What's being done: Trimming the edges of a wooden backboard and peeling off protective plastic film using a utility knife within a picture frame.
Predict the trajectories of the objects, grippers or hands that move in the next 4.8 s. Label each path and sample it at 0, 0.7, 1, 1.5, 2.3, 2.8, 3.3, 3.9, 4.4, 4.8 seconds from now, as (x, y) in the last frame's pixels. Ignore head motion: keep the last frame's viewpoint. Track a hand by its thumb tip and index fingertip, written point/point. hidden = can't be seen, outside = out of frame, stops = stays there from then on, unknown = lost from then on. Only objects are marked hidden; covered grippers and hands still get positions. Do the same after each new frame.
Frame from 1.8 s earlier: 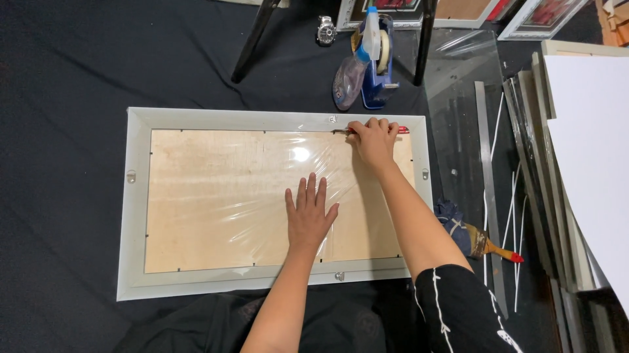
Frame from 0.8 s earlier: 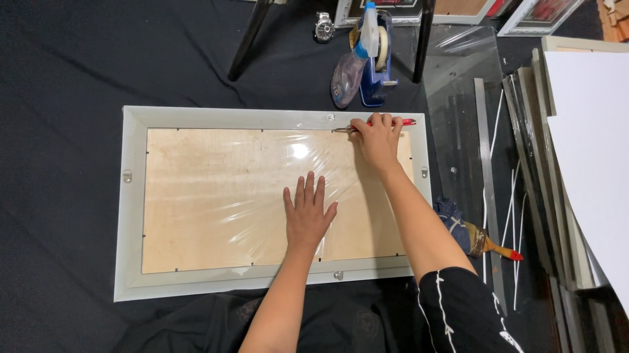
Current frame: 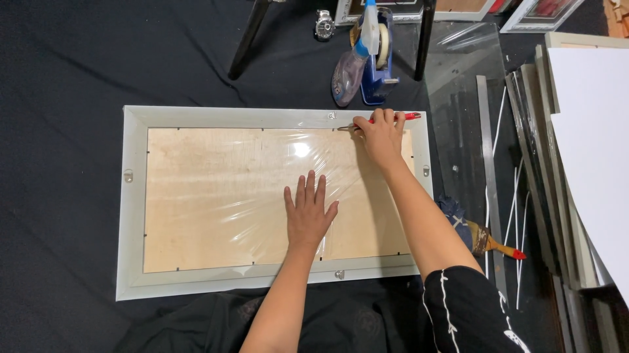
red utility knife: (380, 122) (401, 124) (406, 123) (415, 125) (422, 124) (435, 125) (414, 121) (377, 123) (390, 122) (412, 124)
right hand: (356, 132)/(356, 123) (380, 133)/(377, 124) (385, 131)/(381, 123) (393, 131)/(390, 125) (400, 133)/(397, 124) (411, 134)/(410, 124) (389, 129)/(388, 118) (353, 133)/(353, 123) (368, 131)/(366, 122) (392, 132)/(389, 124)

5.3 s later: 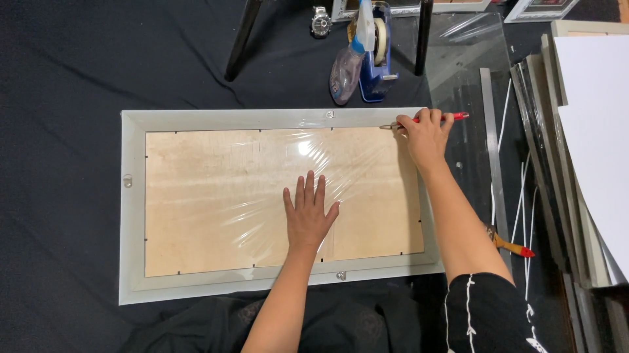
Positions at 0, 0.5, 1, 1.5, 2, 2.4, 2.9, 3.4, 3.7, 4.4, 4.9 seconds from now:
red utility knife: (426, 121) (435, 120) (434, 124) (436, 122) (440, 128) (437, 122) (437, 121) (445, 121) (447, 122) (459, 125) (432, 120)
right hand: (402, 129)/(400, 122) (410, 131)/(408, 121) (412, 131)/(407, 123) (410, 128)/(408, 120) (416, 131)/(416, 125) (413, 129)/(412, 121) (414, 130)/(412, 122) (422, 131)/(421, 122) (423, 130)/(422, 121) (437, 129)/(437, 121) (408, 129)/(406, 121)

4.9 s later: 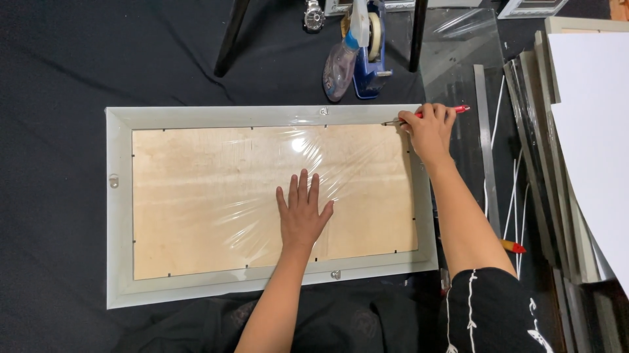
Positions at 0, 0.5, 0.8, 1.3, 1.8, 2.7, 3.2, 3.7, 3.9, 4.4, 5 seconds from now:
red utility knife: (427, 116) (431, 121) (430, 118) (430, 118) (439, 117) (439, 118) (442, 118) (447, 113) (445, 114) (484, 119) (390, 202)
clear plastic film: (267, 197) (267, 197) (267, 197) (267, 197) (267, 197) (267, 197) (267, 197) (267, 197) (267, 197) (267, 197) (280, 193)
left hand: (332, 203)/(317, 178) (331, 202)/(316, 177) (331, 202)/(316, 177) (331, 202)/(316, 176) (332, 202)/(316, 177) (331, 202)/(316, 177) (331, 203)/(316, 177) (332, 202)/(316, 177) (332, 202)/(316, 177) (328, 198)/(316, 175) (310, 189)/(305, 179)
right hand: (402, 125)/(400, 117) (409, 126)/(408, 118) (407, 124)/(406, 116) (407, 124)/(406, 117) (416, 126)/(414, 116) (418, 123)/(416, 117) (419, 124)/(418, 116) (422, 121)/(421, 113) (421, 121)/(420, 114) (462, 110)/(471, 100) (397, 186)/(400, 179)

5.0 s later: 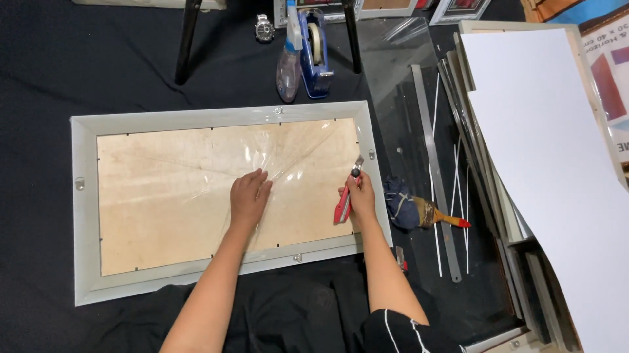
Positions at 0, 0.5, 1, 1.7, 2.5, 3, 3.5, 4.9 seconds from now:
red utility knife: (348, 191) (345, 193) (344, 190) (322, 196) (320, 201) (280, 244) (304, 204) (306, 214)
clear plastic film: (241, 186) (237, 191) (109, 205) outside stops
left hand: (270, 182)/(267, 174) (258, 203)/(264, 197) (52, 217)/(60, 212) (118, 225)/(98, 203) (228, 231)/(212, 214) (252, 252)/(242, 234) (241, 253)/(233, 239) (271, 250)/(271, 225)
right hand: (352, 176)/(356, 170) (350, 178)/(354, 172) (344, 179)/(344, 170) (317, 197)/(325, 184) (310, 185)/(317, 195) (274, 229)/(273, 227) (299, 198)/(306, 185) (296, 220)/(302, 213)

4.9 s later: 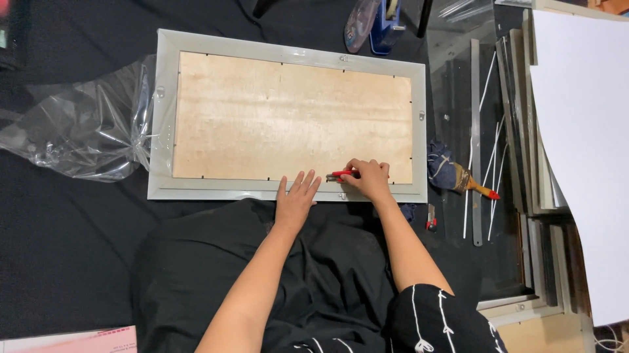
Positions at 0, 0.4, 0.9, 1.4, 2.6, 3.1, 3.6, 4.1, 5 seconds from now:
red utility knife: (352, 175) (352, 174) (352, 173) (349, 165) (346, 188) (352, 168) (302, 172) (300, 169) (302, 162)
left hand: (314, 203)/(319, 178) (315, 203)/(320, 178) (314, 202)/(320, 178) (315, 201)/(321, 177) (312, 204)/(321, 180) (284, 188)/(288, 165) (269, 197)/(271, 167) stops
right hand: (341, 178)/(348, 173) (342, 177)/(349, 173) (340, 177)/(347, 172) (338, 175)/(341, 167) (347, 196)/(337, 186) (347, 175)/(343, 163) (294, 174)/(302, 170) (294, 171)/(297, 165) (293, 171)/(290, 163)

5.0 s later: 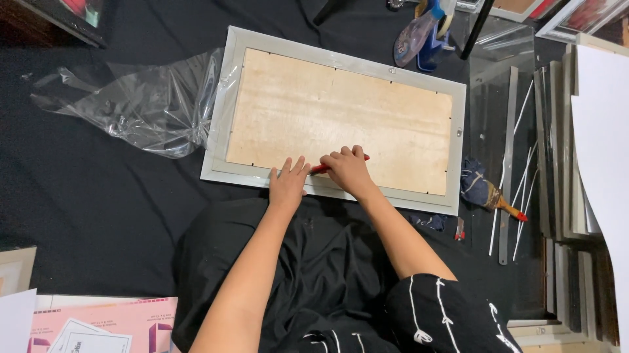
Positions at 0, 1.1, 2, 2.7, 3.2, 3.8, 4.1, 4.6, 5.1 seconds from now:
red utility knife: (338, 164) (326, 180) (277, 159) (273, 156) (275, 151) (270, 160) (265, 163) (260, 149) (249, 143)
left hand: (303, 192)/(308, 165) (299, 187)/(308, 165) (246, 170)/(249, 148) (246, 167)/(248, 148) (246, 170)/(248, 148) (246, 169)/(248, 147) (244, 169)/(247, 147) (241, 148)/(233, 140) (236, 147)/(214, 132)
right hand: (329, 171)/(327, 163) (328, 190)/(320, 177) (270, 162)/(273, 156) (269, 158)/(268, 152) (266, 157)/(263, 149) (273, 170)/(260, 156) (268, 170)/(256, 162) (255, 161)/(260, 143) (246, 151)/(248, 138)

